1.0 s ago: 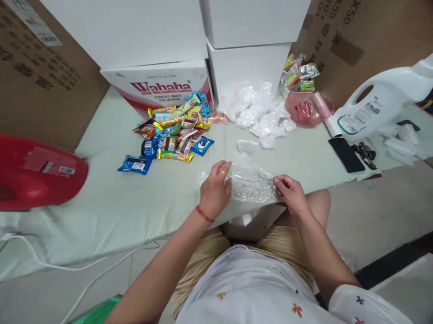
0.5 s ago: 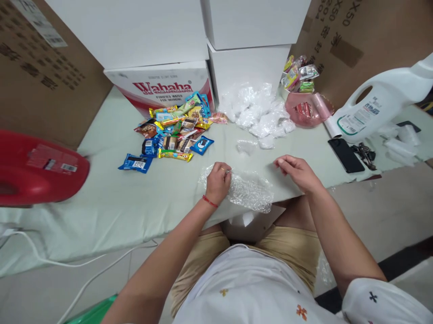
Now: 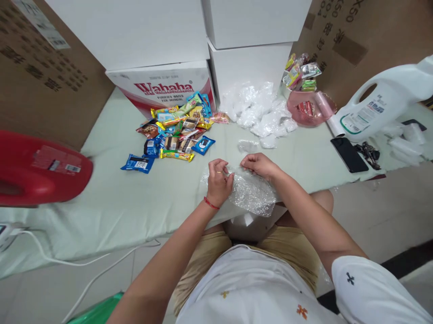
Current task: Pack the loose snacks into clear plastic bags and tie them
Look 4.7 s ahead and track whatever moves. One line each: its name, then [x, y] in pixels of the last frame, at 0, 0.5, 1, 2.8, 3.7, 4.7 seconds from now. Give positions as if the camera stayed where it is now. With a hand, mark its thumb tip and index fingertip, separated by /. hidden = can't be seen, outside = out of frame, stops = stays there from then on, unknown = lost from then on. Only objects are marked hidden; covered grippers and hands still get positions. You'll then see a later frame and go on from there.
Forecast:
clear plastic bag: [248, 191] [241, 191] [234, 180] [230, 165] [230, 173] [229, 188]
left hand: [232, 173]/[229, 165] [235, 172]/[234, 185] [219, 180]/[212, 184] [183, 183]/[169, 175] [205, 185]/[204, 188] [212, 180]/[211, 167]
right hand: [239, 166]/[242, 167] [233, 172]/[238, 175] [247, 165]/[251, 166] [260, 152]/[262, 152] [263, 181]/[258, 186] [273, 189]/[271, 195]

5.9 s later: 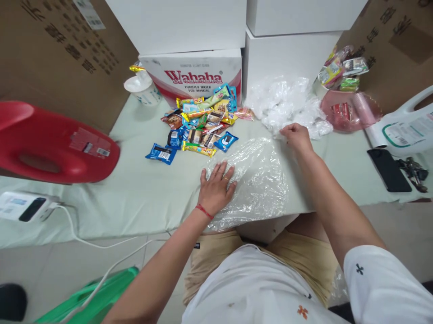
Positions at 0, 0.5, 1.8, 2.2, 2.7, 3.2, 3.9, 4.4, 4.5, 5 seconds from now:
clear plastic bag: [249, 182] [250, 190] [242, 194] [244, 188] [247, 190] [246, 190] [245, 189] [242, 193] [242, 192] [242, 182]
blue cookie packet: [227, 141] [226, 140] hidden [171, 137] [240, 175] [239, 173] [239, 175] [237, 183] [241, 183] [242, 181]
left hand: [234, 183]/[235, 168] [236, 184]/[237, 169] [234, 184]/[236, 173] [234, 183]/[234, 170] [230, 180]/[230, 164] [228, 178]/[229, 164] [221, 179]/[227, 163] [219, 175]/[224, 162] [218, 173]/[222, 162] [221, 221]/[223, 206]
right hand: [279, 131]/[282, 131] [231, 146]/[228, 137] unknown

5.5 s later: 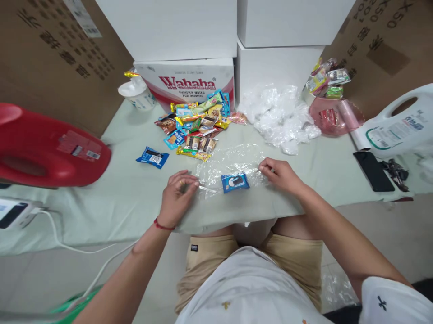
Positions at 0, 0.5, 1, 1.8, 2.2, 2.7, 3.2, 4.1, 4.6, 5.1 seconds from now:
clear plastic bag: [232, 171] [232, 174] [234, 175] [232, 182] [237, 181] [234, 175] [250, 181] [313, 143] [320, 117] [321, 117]
blue cookie packet: [235, 183] [237, 180] [237, 179] [229, 181] [232, 178] [232, 173] [248, 181] [313, 143] [320, 117] [321, 117]
clear plastic bag: hidden hidden hidden hidden hidden hidden hidden hidden [285, 145] [269, 147]
left hand: [197, 182]/[195, 185] [235, 190]/[246, 181] [233, 188]/[243, 179] [207, 178]/[201, 178] [222, 178]/[230, 176] [234, 179]/[225, 173] [244, 187]/[243, 182] [238, 199]/[235, 193] [199, 219]/[197, 216] [229, 179]/[231, 181]
right hand: [261, 168]/[261, 174] [254, 165]/[256, 168] [228, 152]/[226, 154] [237, 189]/[220, 182] [235, 194]/[229, 191] [245, 176]/[239, 172] [256, 182]/[253, 182] [323, 145]/[316, 143] [323, 100]/[322, 104] [275, 141]/[270, 146]

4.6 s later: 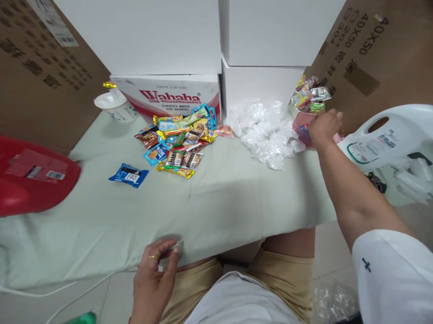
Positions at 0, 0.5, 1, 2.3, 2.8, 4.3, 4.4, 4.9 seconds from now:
clear plastic bag: [272, 158] [255, 162] [232, 180] [249, 195] [247, 189] [241, 197] [235, 206] [237, 212]
left hand: [177, 248]/[175, 243] [210, 203]/[214, 203] [221, 177]/[220, 183] [218, 187]/[219, 178] [212, 181]/[213, 175] [209, 194]/[213, 192] [203, 193]/[206, 194] [205, 199]/[212, 201]
right hand: [306, 117]/[305, 120] [259, 160]/[255, 163] [230, 183]/[234, 171] [270, 178]/[271, 182] [276, 196]/[277, 186] [273, 192]/[274, 194] [274, 193]/[275, 194] [262, 206]/[272, 190]

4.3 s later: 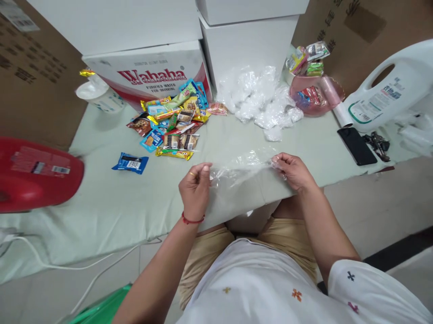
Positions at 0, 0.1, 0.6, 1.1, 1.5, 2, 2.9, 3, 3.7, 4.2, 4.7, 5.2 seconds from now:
clear plastic bag: [242, 171] [237, 181] [240, 186] [234, 185] [234, 180] [236, 182] [238, 170] [237, 177] [238, 177] [234, 176] stops
blue cookie packet with barcode: [131, 163] [131, 163] [131, 163] [131, 163] [131, 163] [131, 163] [130, 167] [150, 160] [226, 171] stops
light blue snack packet: [202, 94] [202, 94] [202, 94] [202, 94] [202, 94] [202, 94] [202, 94] [202, 94] [202, 94] [196, 98] [193, 128] [218, 123]
left hand: [209, 167]/[212, 166] [203, 167]/[207, 169] [205, 172]/[213, 175] [209, 175]/[180, 151] [194, 166]/[187, 160] [212, 179]/[213, 167] [212, 181]/[211, 167] [211, 179]/[212, 169] [210, 176]/[210, 163] stops
right hand: [272, 160]/[274, 163] [273, 161]/[274, 164] [262, 174]/[272, 160] [255, 171]/[260, 155] [263, 162]/[265, 149] [192, 151]/[192, 150] [136, 170]/[134, 164] [154, 165]/[148, 154] [217, 161]/[213, 152] [196, 106]/[197, 103] [194, 117]/[202, 121] [179, 130]/[172, 119]

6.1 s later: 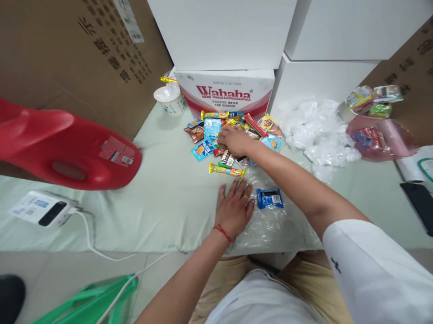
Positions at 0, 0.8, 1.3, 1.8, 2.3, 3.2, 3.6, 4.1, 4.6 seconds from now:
clear plastic bag: [274, 207] [279, 208] [284, 211] [287, 210] [273, 191] [283, 211] [277, 209] [278, 211] [283, 211]
blue cookie packet with barcode: [270, 199] [270, 199] [270, 199] [270, 199] [270, 199] [270, 199] [267, 199] [279, 201] [282, 198]
brown snack packet: [222, 144] [272, 197] [273, 198] [273, 198] [273, 198] [273, 198] [276, 198] [281, 198] [282, 196]
left hand: [253, 201]/[253, 187] [254, 201]/[254, 187] [247, 210]/[247, 189] [241, 237]/[247, 237] [242, 184]/[243, 182] [241, 214]/[244, 208] [251, 208]/[253, 192] [247, 207]/[249, 190] [245, 245]/[248, 242]
right hand: [228, 146]/[220, 143] [271, 193]/[266, 189] [304, 261]/[300, 236] [323, 239]/[314, 237] [304, 184]/[300, 181] [318, 246]/[298, 235] [271, 206]/[260, 203] [287, 214]/[275, 200] [321, 249]/[312, 246]

